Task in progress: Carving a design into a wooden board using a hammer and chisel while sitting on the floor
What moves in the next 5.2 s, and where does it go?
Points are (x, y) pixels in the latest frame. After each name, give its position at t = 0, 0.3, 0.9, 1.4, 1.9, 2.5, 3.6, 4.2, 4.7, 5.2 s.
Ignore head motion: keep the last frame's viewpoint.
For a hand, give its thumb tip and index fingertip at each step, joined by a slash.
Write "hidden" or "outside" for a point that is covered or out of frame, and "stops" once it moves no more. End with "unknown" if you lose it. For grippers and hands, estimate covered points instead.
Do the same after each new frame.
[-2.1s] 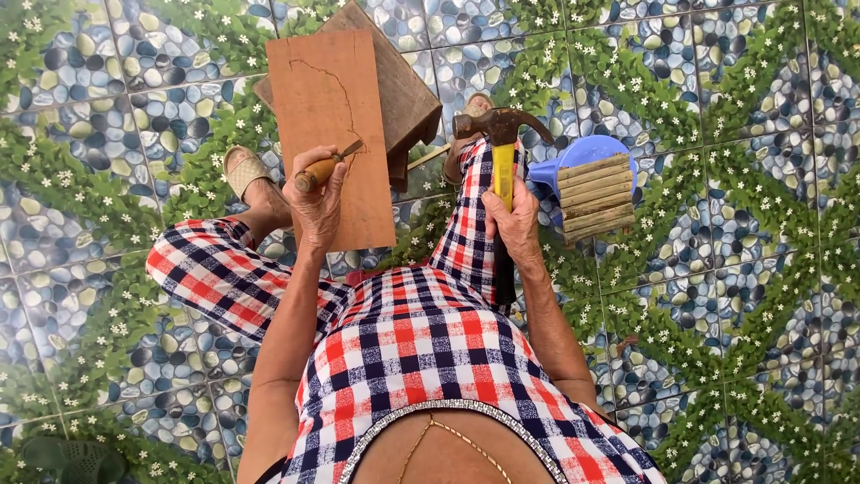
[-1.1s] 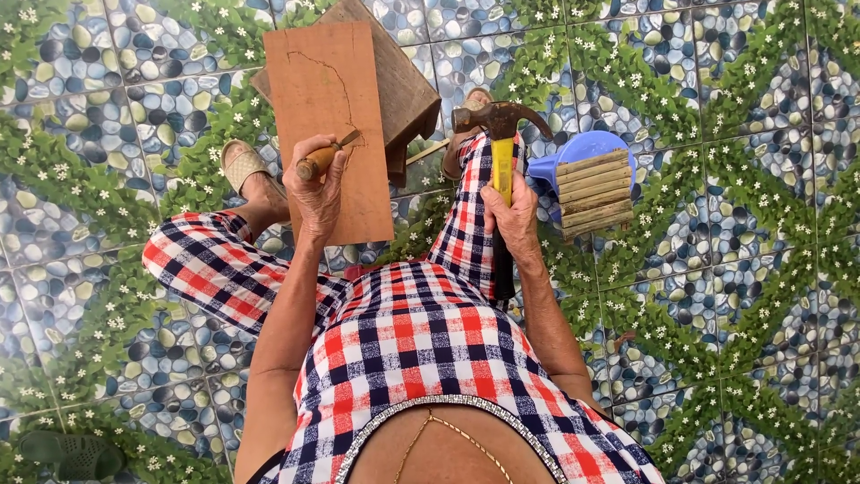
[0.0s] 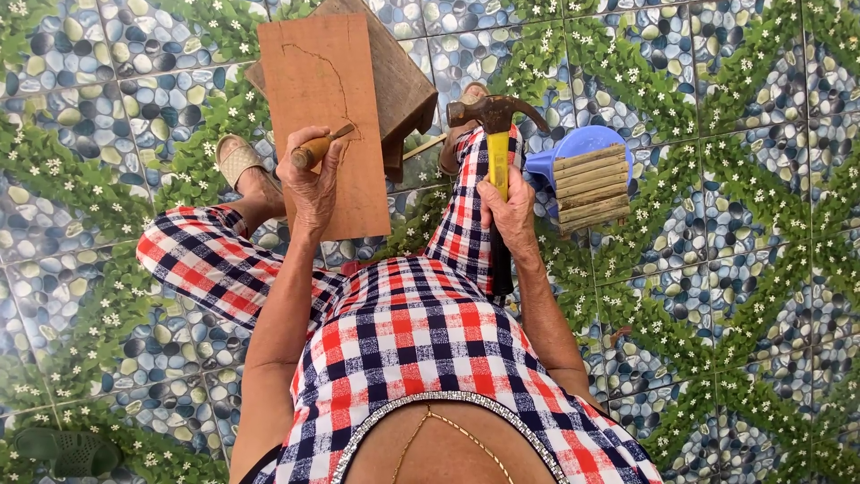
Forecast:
claw hammer with yellow and black handle: (497, 161) (497, 161) (496, 161) (493, 162) (483, 167) stops
chisel with wooden handle: (321, 144) (317, 145) (314, 143) (325, 133) (310, 127) (316, 151) (320, 143) (316, 143) stops
left hand: (335, 137)/(324, 132) (330, 135)/(320, 130) (328, 133)/(316, 126) (339, 125)/(330, 134) (323, 119)/(311, 118) (329, 139)/(319, 133) (334, 136)/(326, 130) (332, 136)/(320, 125) stops

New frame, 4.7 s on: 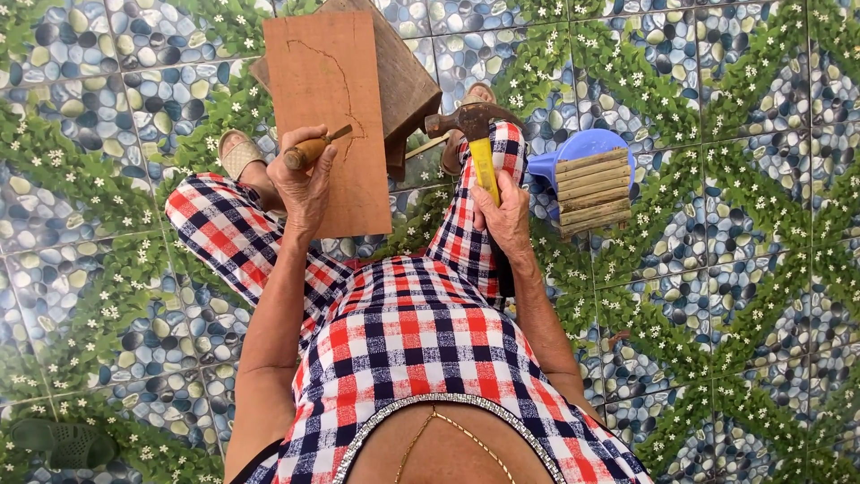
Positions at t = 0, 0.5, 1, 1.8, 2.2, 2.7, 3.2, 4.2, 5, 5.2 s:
claw hammer with yellow and black handle: (484, 168) (483, 168) (483, 168) (483, 169) (483, 170) (469, 167) (398, 158) (463, 148) (490, 143) (489, 143)
chisel with wooden handle: (316, 147) (315, 146) (321, 142) (324, 140) (325, 140) (330, 133) (321, 136) (303, 143) (314, 146) (315, 146)
left hand: (332, 139)/(321, 129) (333, 139)/(320, 127) (338, 136)/(327, 131) (341, 132)/(328, 124) (343, 132)/(328, 124) (348, 126)/(336, 125) (347, 123)/(342, 130) (316, 132)/(301, 128) (325, 138)/(307, 134) (328, 136)/(312, 132)
right hand: (474, 187)/(478, 187) (474, 187)/(478, 187) (473, 188)/(476, 187) (473, 189)/(477, 188) (472, 189)/(476, 188) (462, 184)/(466, 181) (406, 173)/(406, 154) (460, 164)/(459, 156) (480, 160)/(480, 156) (478, 160)/(479, 157)

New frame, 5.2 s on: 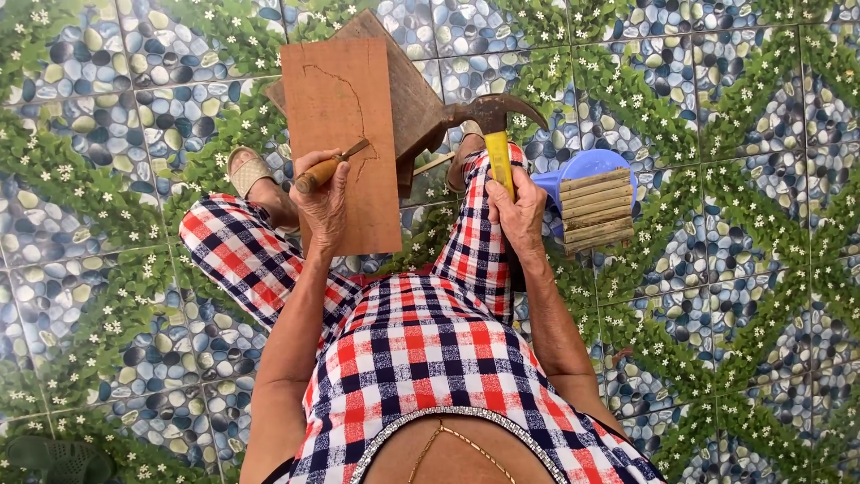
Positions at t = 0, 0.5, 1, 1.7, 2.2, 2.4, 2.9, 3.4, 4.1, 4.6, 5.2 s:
claw hammer with yellow and black handle: (500, 164) (494, 167) (445, 171) (407, 174) (413, 165) (432, 158) (434, 162) (433, 162) (400, 169) (427, 164) (450, 167)
chisel with wooden handle: (329, 165) (332, 163) (340, 156) (333, 153) (327, 151) (325, 150) (331, 148) (334, 148) (324, 146) (317, 144) (344, 146)
left hand: (342, 156)/(327, 152) (346, 153)/(331, 151) (355, 150)/(344, 157) (362, 142)/(355, 148) (348, 137)/(339, 146) (336, 141)/(326, 144) (344, 140)/(331, 146) (349, 142)/(337, 144) (345, 151)/(345, 145) (341, 136)/(327, 137) (362, 141)/(350, 139)
right hand: (489, 180)/(489, 177) (486, 182)/(486, 179) (449, 179)/(450, 165) (411, 185)/(410, 161) (416, 177)/(413, 156) (434, 172)/(432, 151) (436, 176)/(435, 155) (435, 176)/(435, 155) (407, 181)/(402, 158) (432, 181)/(427, 160) (450, 183)/(451, 161)

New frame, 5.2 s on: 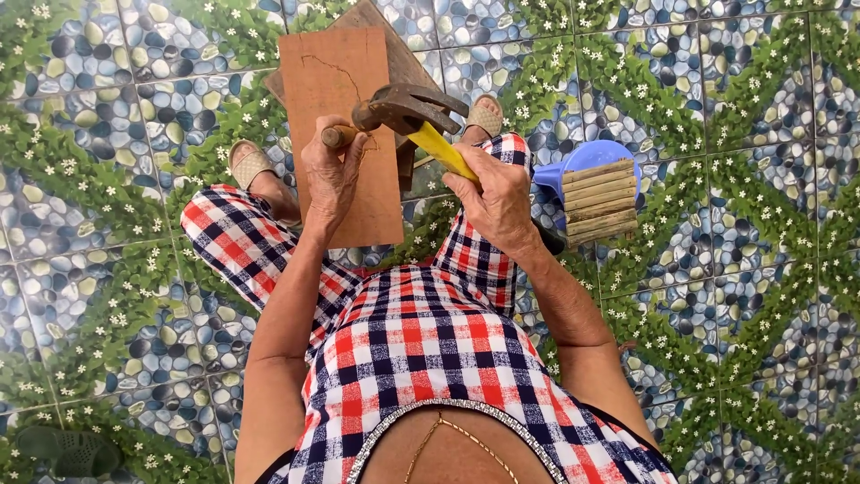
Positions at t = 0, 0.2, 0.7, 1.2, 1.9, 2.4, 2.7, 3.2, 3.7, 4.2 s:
claw hammer with yellow and black handle: (447, 156) (448, 156) (454, 165) (438, 126) (433, 120) stops
chisel with wooden handle: (343, 136) (346, 139) (351, 189) (340, 180) (401, 178) (412, 183) (430, 164) (401, 157) (391, 160) (390, 165)
left hand: (360, 131)/(348, 129) (363, 132)/(352, 133) (366, 183)/(359, 172) (355, 178)/(347, 168) (409, 193)/(423, 183) (425, 205)/(443, 202) (393, 193)/(420, 179) (319, 140)/(307, 152) stops
right hand: (448, 172)/(449, 150) (449, 173)/(451, 149) (447, 179)/(447, 179) (425, 113)/(433, 112) (422, 122)/(446, 85) (417, 179)/(408, 175) (430, 155)/(419, 167) (409, 176)/(398, 143) (402, 180)/(393, 149) (401, 187)/(386, 153)

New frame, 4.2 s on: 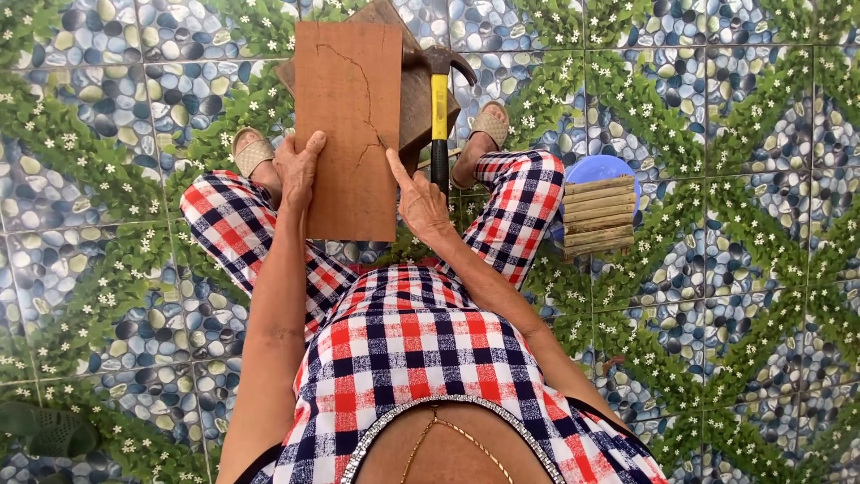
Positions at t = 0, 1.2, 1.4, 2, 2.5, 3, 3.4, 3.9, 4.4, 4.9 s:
claw hammer with yellow and black handle: (439, 121) (439, 121) (439, 121) (439, 121) (439, 121) (439, 121) (439, 121) (443, 121) (495, 274) (491, 258)
chisel with wooden handle: (396, 165) (395, 150) (395, 149) (395, 156) (398, 162) (409, 176) (414, 175) (413, 172) (413, 166) (411, 163)
left hand: (327, 130)/(314, 141) (326, 129)/(314, 138) (325, 129)/(312, 139) (325, 130)/(311, 139) (398, 172)/(404, 153) (415, 189)/(417, 185) (417, 188)/(430, 182) (417, 184)/(435, 175) (414, 174)/(429, 163) (415, 174)/(428, 162)
right hand: (405, 188)/(393, 153) (409, 170)/(394, 139) (409, 170)/(393, 137) (412, 177)/(392, 140) (404, 163)/(404, 138) (394, 158)/(399, 159) (425, 147)/(426, 141) (427, 154)/(434, 158) (489, 286)/(504, 276) (485, 282)/(498, 274)

